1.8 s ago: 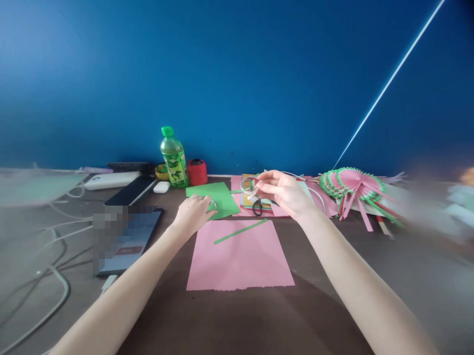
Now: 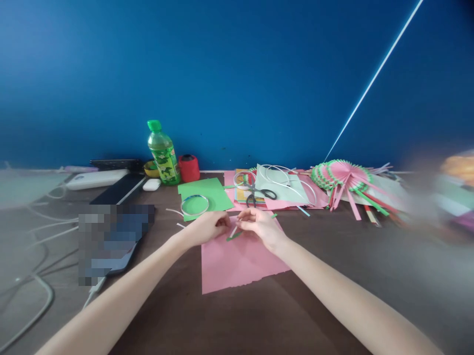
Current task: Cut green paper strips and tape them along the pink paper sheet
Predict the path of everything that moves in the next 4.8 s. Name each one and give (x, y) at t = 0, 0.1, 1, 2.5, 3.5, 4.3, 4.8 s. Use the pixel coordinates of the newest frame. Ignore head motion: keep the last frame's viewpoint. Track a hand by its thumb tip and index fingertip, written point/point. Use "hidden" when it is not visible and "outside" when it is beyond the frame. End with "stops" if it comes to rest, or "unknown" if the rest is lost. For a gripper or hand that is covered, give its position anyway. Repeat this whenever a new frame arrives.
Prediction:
short piece of white tape: (234, 232) (234, 232) (232, 237) (235, 241) stops
left hand: (226, 228)/(229, 232) (226, 228)/(228, 232) (225, 235)/(226, 242) (226, 241)/(223, 242) (231, 243)/(217, 237) (228, 244)/(217, 238) (226, 245)/(216, 239)
right hand: (237, 224)/(240, 218) (237, 225)/(240, 218) (241, 229)/(239, 227) (243, 238)/(239, 237) stops

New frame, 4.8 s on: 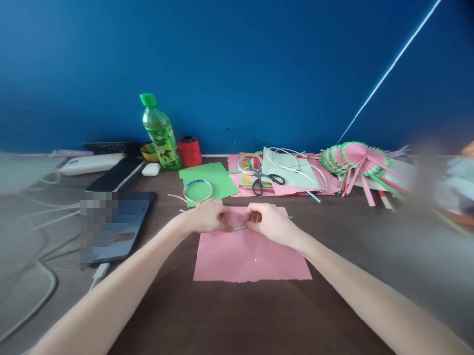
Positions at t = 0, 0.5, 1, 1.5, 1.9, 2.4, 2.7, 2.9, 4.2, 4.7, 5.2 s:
thin tape roll: (198, 191) (198, 191) (198, 191) (198, 191) (202, 188) (232, 184) (229, 186) (229, 186) (239, 193) (226, 194) (224, 193)
green paper strip: (251, 226) (251, 226) (248, 227) (245, 222) (251, 215) stops
short piece of white tape: (239, 229) (239, 228) (237, 228) (230, 227) (230, 223) stops
left hand: (233, 231)/(221, 225) (232, 231)/(220, 225) (231, 231)/(218, 225) (215, 205)/(219, 213) (207, 195)/(202, 197) (237, 201)/(236, 199) (235, 203)/(235, 202) (236, 203)/(235, 203) (242, 206)/(242, 207) (233, 197)/(232, 197) (227, 193)/(226, 192)
right hand: (250, 224)/(247, 224) (252, 221)/(249, 220) (248, 226)/(254, 219) (248, 219)/(248, 217) (250, 200)/(243, 200) (248, 207)/(240, 186) (247, 210)/(239, 195) (248, 210)/(240, 197) (249, 200)/(249, 204) (275, 179)/(274, 173) (285, 183)/(273, 174)

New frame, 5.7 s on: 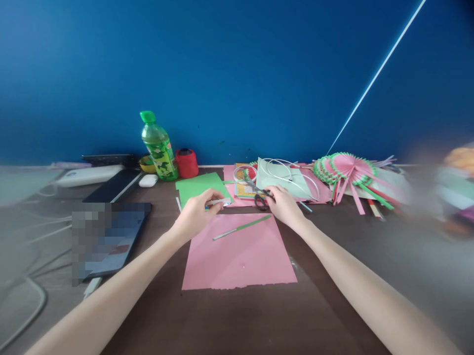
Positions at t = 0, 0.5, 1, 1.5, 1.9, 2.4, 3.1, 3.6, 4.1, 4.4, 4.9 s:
black-handled scissors: (256, 190) (268, 176) (254, 202) (251, 214) (243, 213) stops
right hand: (269, 197)/(263, 192) (272, 192)/(268, 179) (263, 212)/(256, 210) (265, 222)/(256, 220) (262, 224)/(254, 222) (261, 224)/(253, 222) (268, 221)/(258, 217) (268, 222)/(258, 218) (268, 223)/(257, 218) (268, 222)/(257, 219) (271, 221)/(261, 218)

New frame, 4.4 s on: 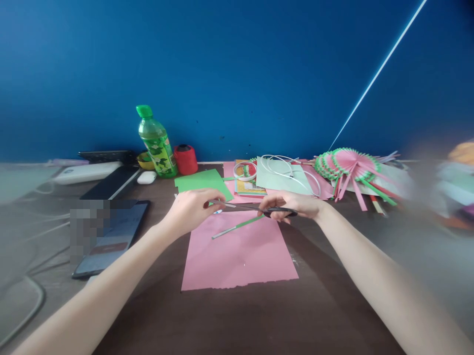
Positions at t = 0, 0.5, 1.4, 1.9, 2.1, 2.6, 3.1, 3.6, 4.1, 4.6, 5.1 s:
thin tape roll: (212, 207) (212, 208) (214, 211) (211, 210) (210, 209) (214, 212) stops
black-handled scissors: (243, 208) (244, 208) (249, 211) (252, 208) (255, 207) (250, 210) (252, 210) (250, 210) (249, 211) (246, 211) (245, 210)
right hand: (269, 218)/(258, 215) (272, 217)/(261, 215) (276, 218)/(268, 217) (277, 215)/(268, 217) (279, 213)/(271, 216) (277, 217)/(267, 218) (279, 216)/(266, 218) (277, 218)/(265, 220) stops

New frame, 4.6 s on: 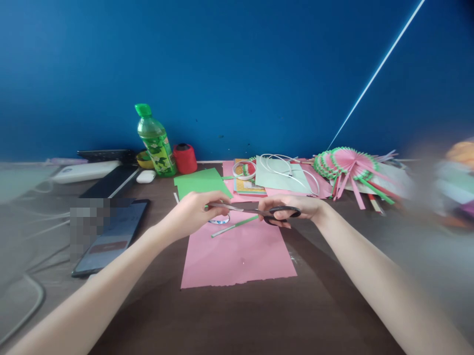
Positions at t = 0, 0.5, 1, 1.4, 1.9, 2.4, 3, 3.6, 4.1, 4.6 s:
thin tape roll: (218, 215) (217, 213) (217, 213) (217, 212) (216, 213) (216, 212) (202, 202) (220, 204) (233, 213) (235, 211)
black-handled scissors: (245, 210) (244, 209) (244, 209) (244, 209) (244, 209) (244, 209) (263, 202) (253, 184) stops
left hand: (227, 207)/(229, 207) (224, 209)/(228, 207) (224, 209)/(227, 208) (224, 208)/(227, 207) (226, 208)/(226, 207) (224, 207)/(224, 207) (214, 199)/(213, 202) (225, 193)/(221, 191) (236, 203)/(236, 207) (240, 204)/(234, 199)
right hand: (272, 219)/(262, 220) (275, 220)/(262, 219) (273, 220)/(263, 218) (271, 220)/(262, 217) (271, 220)/(261, 216) (272, 218)/(262, 216) (279, 210)/(269, 208) (250, 190)/(245, 189) (239, 200)/(239, 202) (239, 203)/(237, 206)

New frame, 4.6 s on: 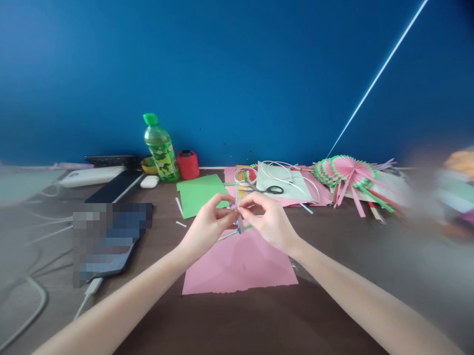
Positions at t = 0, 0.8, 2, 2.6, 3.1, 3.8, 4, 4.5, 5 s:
thin tape roll: (238, 217) (234, 218) (231, 214) (230, 213) (227, 209) (225, 211) (225, 212) (225, 207) (229, 222)
left hand: (243, 210)/(236, 205) (237, 209)/(234, 211) (235, 209)/(231, 210) (233, 207)/(227, 210) (227, 200)/(223, 206) (223, 199)/(220, 203) (221, 198)/(218, 202) (225, 200)/(228, 197) (237, 211)/(243, 211)
right hand: (242, 209)/(240, 211) (240, 210)/(241, 212) (237, 219)/(235, 225) (236, 220)/(236, 224) (234, 222)/(235, 228) (230, 228)/(231, 233) (229, 231)/(231, 237) (233, 224)/(238, 224) (240, 210)/(246, 211)

